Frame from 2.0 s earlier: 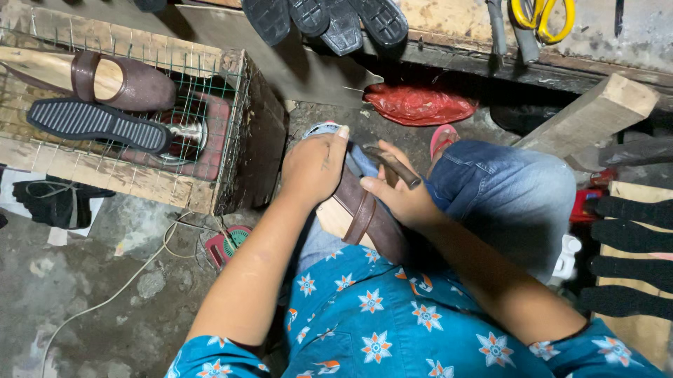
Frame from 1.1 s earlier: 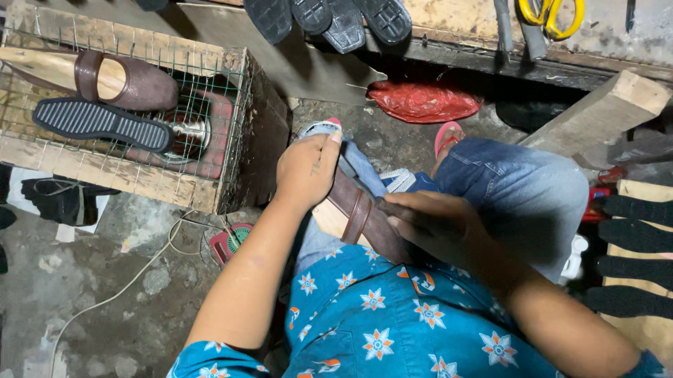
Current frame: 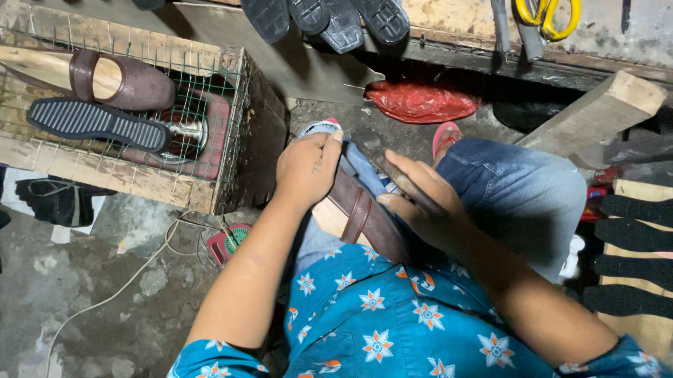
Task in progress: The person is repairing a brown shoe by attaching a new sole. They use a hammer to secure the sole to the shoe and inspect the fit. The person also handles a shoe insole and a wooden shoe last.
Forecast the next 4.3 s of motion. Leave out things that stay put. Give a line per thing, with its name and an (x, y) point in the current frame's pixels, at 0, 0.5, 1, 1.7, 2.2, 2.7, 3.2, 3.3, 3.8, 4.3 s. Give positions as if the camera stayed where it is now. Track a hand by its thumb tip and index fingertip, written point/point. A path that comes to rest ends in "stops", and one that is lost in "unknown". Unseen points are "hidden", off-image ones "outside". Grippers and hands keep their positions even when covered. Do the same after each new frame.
hammer with wooden handle: (410, 187) (388, 169) (387, 171) (412, 182) (402, 183) (422, 193) (420, 185) (418, 171) (416, 192) (388, 187)
left hand: (337, 134)/(332, 153) (334, 139)/(332, 155) (333, 142)/(333, 153) (334, 141)/(332, 150) (345, 137)/(335, 154) (352, 146)/(345, 170) (341, 143)/(332, 166) (343, 145)/(340, 161) (341, 143)/(342, 152) (340, 143)/(345, 151)
right hand: (387, 205)/(390, 162) (370, 177)/(371, 156) (367, 176)/(368, 155) (379, 196)/(375, 192) (379, 196)/(378, 168) (395, 199)/(393, 170) (392, 193)/(387, 181) (388, 185)/(380, 179) (384, 197)/(384, 180) (363, 187)/(368, 161)

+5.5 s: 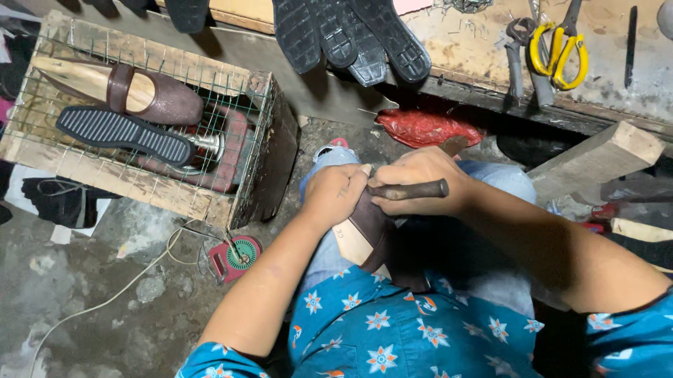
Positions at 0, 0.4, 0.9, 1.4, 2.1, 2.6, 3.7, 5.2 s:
brown strap shoe with black sole on wooden last: (366, 229) (374, 236) (383, 256) (372, 231) (387, 232) (398, 252) (335, 202) (339, 190)
hammer with wooden handle: (410, 190) (429, 215) (479, 256) (485, 285) (513, 289) (482, 264) (437, 277) (415, 233)
left hand: (366, 169)/(368, 176) (369, 174)/(370, 185) (392, 268)/(375, 202) (395, 259)/(388, 180) (406, 254)/(402, 181) (419, 286)/(396, 207) (326, 217)/(338, 194) (334, 208)/(342, 189)
right hand: (380, 205)/(380, 190) (396, 221)/(393, 203) (438, 261)/(440, 222) (428, 270)/(447, 242) (443, 278)/(449, 241) (427, 254)/(446, 218) (404, 275)/(412, 249) (387, 228)/(394, 205)

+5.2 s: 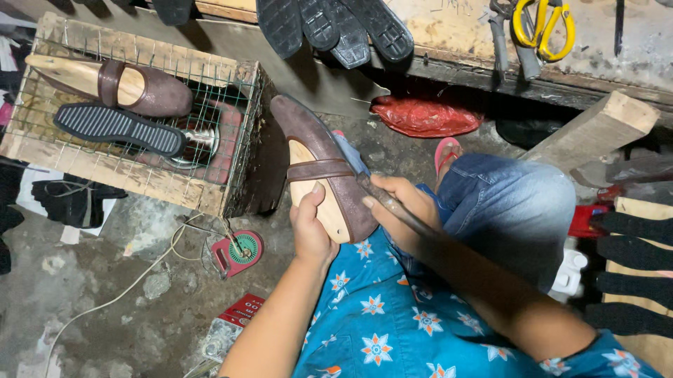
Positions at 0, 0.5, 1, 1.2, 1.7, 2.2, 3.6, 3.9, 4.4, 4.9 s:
hammer with wooden handle: (400, 210) (405, 229) (400, 223) (398, 211) (396, 202) (401, 226) (398, 204) (407, 218) (416, 248) (397, 185)
left hand: (317, 188)/(327, 170) (302, 179)/(313, 159) (308, 173)/(319, 159) (313, 173)/(322, 157) (315, 172)/(323, 157) (309, 172)/(320, 158) (313, 173)/(322, 157) (308, 174)/(318, 159) (301, 171)/(315, 154) (318, 176)/(323, 160)
right hand: (372, 206)/(378, 184) (384, 228)/(390, 204) (376, 221)/(383, 194) (371, 208)/(378, 186) (370, 206)/(377, 182) (375, 223)/(382, 195) (371, 200)/(372, 178) (378, 214)/(379, 191) (396, 245)/(393, 221) (363, 185)/(365, 174)

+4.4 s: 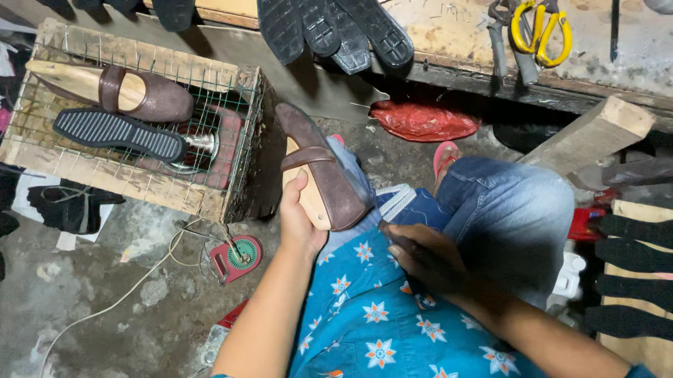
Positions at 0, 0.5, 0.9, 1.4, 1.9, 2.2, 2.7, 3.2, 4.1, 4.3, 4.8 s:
brown strap shoe with black sole on wooden last: (321, 168) (328, 165) (331, 170) (331, 169) (331, 234) (334, 234) (343, 230) (337, 227) (346, 225) (353, 227) (314, 182)
hammer with wooden handle: (419, 252) (399, 190) (417, 217) (420, 212) (406, 255) (412, 248) (385, 238) (380, 219) (385, 212) (368, 159) (454, 209)
left hand: (303, 176)/(316, 158) (320, 181)/(325, 165) (317, 183)/(331, 172) (321, 186)/(329, 170) (268, 180)/(285, 156) (315, 164)/(319, 173) (328, 158)/(331, 169) (322, 157)/(322, 170) (300, 148)/(321, 154) (314, 152)/(323, 146) (365, 199)/(315, 137)
right hand: (398, 249)/(395, 226) (365, 189)/(366, 179) (387, 229)/(387, 209) (380, 220)/(383, 189) (387, 276)/(378, 240) (391, 254)/(385, 222) (368, 239)/(367, 214) (361, 222)/(360, 198) (358, 212)/(359, 189) (342, 163)/(344, 141) (432, 219)/(429, 207)

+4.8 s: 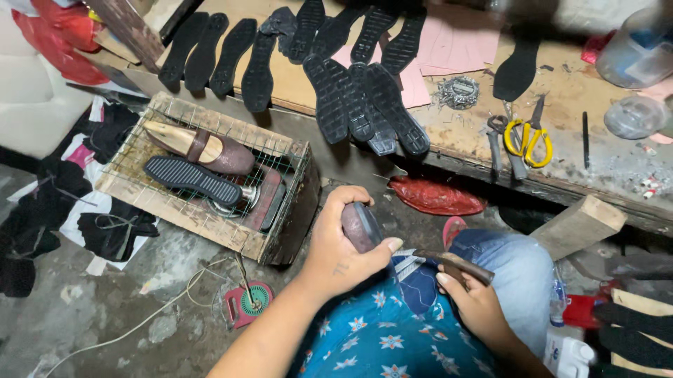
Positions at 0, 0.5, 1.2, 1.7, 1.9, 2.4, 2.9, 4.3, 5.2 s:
brown strap shoe with black sole on wooden last: (361, 228) (351, 204) (331, 205) (418, 186) (425, 190) (421, 207) (404, 228) (430, 242) (633, 53)
hammer with wooden handle: (459, 269) (468, 233) (513, 125) (537, 135) stops
left hand: (393, 244)/(365, 199) (371, 210)/(352, 169) (274, 169)/(295, 150) (332, 153)/(345, 152) (343, 171)/(355, 166) (333, 172)/(362, 171) (318, 217)/(341, 187) (457, 254)/(452, 196) (366, 195)/(366, 191)
right hand: (440, 277)/(438, 267) (450, 241)/(461, 225) (500, 130)/(521, 113) (493, 195)/(474, 177) (503, 197)/(491, 180) (475, 254)/(483, 196) (460, 251)/(485, 211) (414, 262)/(414, 228) (608, 128)/(657, 95)

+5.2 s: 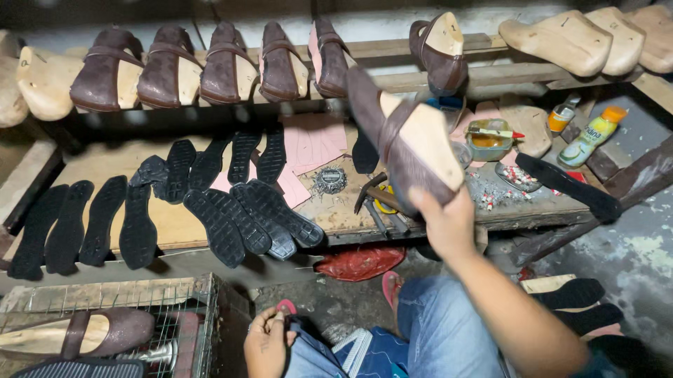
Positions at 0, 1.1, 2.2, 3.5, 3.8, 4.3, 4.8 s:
brown strap shoe with black sole on wooden last: (405, 142) (387, 60) hidden hidden hidden hidden hidden
brown soleless shoe with pink insole on last: (331, 58) (316, 67) (245, 303) (233, 315) (247, 321) (255, 337) (252, 340)
left hand: (281, 306)/(281, 301) (273, 298)/(281, 303) (263, 316)/(261, 283) (257, 315)/(239, 295) (281, 336)/(254, 298) (264, 350)/(262, 303) (270, 335)/(267, 319)
right hand: (417, 193)/(433, 162) (331, 77)/(358, 75) (345, 265)/(309, 286) (325, 324)/(319, 285) (313, 322)/(298, 292) (284, 311)/(271, 295) (285, 325)/(268, 306)

